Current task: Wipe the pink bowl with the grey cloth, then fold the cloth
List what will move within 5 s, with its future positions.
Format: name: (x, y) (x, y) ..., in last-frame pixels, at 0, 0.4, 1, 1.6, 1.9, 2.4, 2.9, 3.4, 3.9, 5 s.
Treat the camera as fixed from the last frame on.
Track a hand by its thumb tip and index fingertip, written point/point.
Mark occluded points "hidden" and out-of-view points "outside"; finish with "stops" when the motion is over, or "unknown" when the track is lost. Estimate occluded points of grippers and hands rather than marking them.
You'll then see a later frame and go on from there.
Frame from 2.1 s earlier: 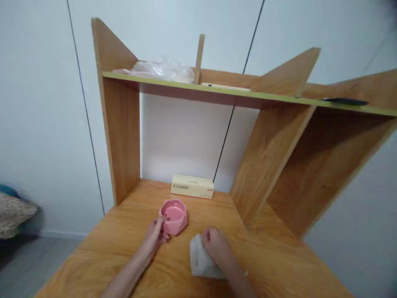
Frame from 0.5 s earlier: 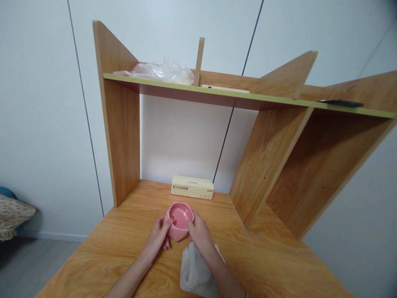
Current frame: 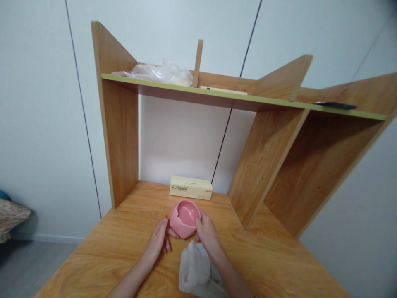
pink bowl: (185, 219) (202, 220) (226, 221) (227, 223) stops
grey cloth: (199, 272) (199, 272) (199, 272) (199, 272) (199, 272) (200, 269) (197, 273) (190, 278) (193, 263) (198, 260)
left hand: (168, 218)/(174, 229) (171, 219)/(177, 227) (174, 222)/(177, 229) (175, 224)/(177, 230) (178, 228)/(179, 234) (195, 257)/(195, 239) (185, 254)/(192, 238) (159, 234)/(168, 221) (155, 228)/(161, 221) (167, 234)/(170, 233)

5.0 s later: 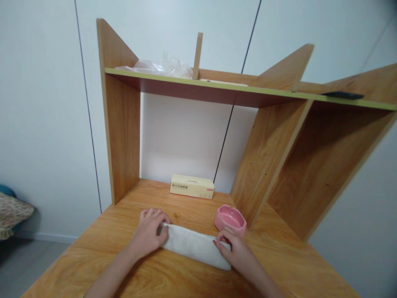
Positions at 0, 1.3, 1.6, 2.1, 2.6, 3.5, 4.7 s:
grey cloth: (195, 246) (197, 241) (179, 236) (174, 239) (174, 239) (232, 255) (240, 255)
left hand: (166, 230)/(169, 229) (180, 241)/(186, 233) (155, 213)/(161, 210) (160, 221)/(165, 221) (161, 225)/(166, 223) (162, 227)/(168, 226) (171, 233)/(178, 229)
right hand: (217, 243)/(217, 247) (214, 223)/(212, 214) (161, 232)/(164, 216) (195, 226)/(192, 220) (188, 236)/(189, 223) (255, 255)/(246, 242) (184, 259)/(180, 236)

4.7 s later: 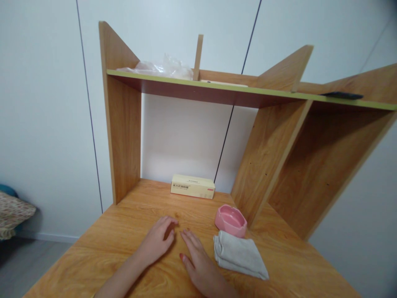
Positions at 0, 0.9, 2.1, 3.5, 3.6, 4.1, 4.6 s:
left hand: (173, 232)/(179, 228) (173, 245)/(184, 232) (173, 245)/(184, 229) unknown

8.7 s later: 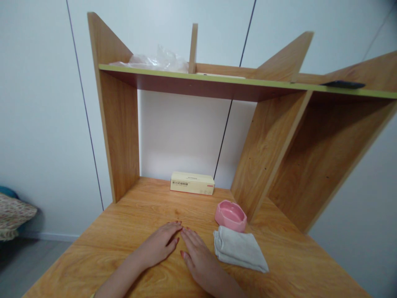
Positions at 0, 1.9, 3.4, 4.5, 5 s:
pink bowl: (231, 216) (231, 216) hidden (152, 206) (152, 206)
grey cloth: (241, 249) (241, 249) (241, 249) (194, 238) (146, 237)
left hand: (175, 242)/(184, 229) (177, 243)/(184, 230) (182, 256)/(192, 239) unknown

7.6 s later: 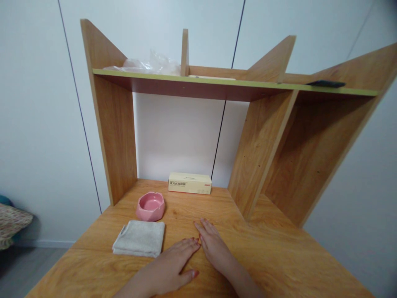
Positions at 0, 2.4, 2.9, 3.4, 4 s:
pink bowl: (151, 207) hidden (163, 209) (176, 218) (184, 221)
grey cloth: (140, 238) (213, 224) (209, 218) (196, 214) (192, 219)
right hand: (202, 237)/(195, 224) (215, 221)/(215, 223) (213, 211)/(213, 217) (198, 219)/(196, 221) (190, 224)/(188, 221)

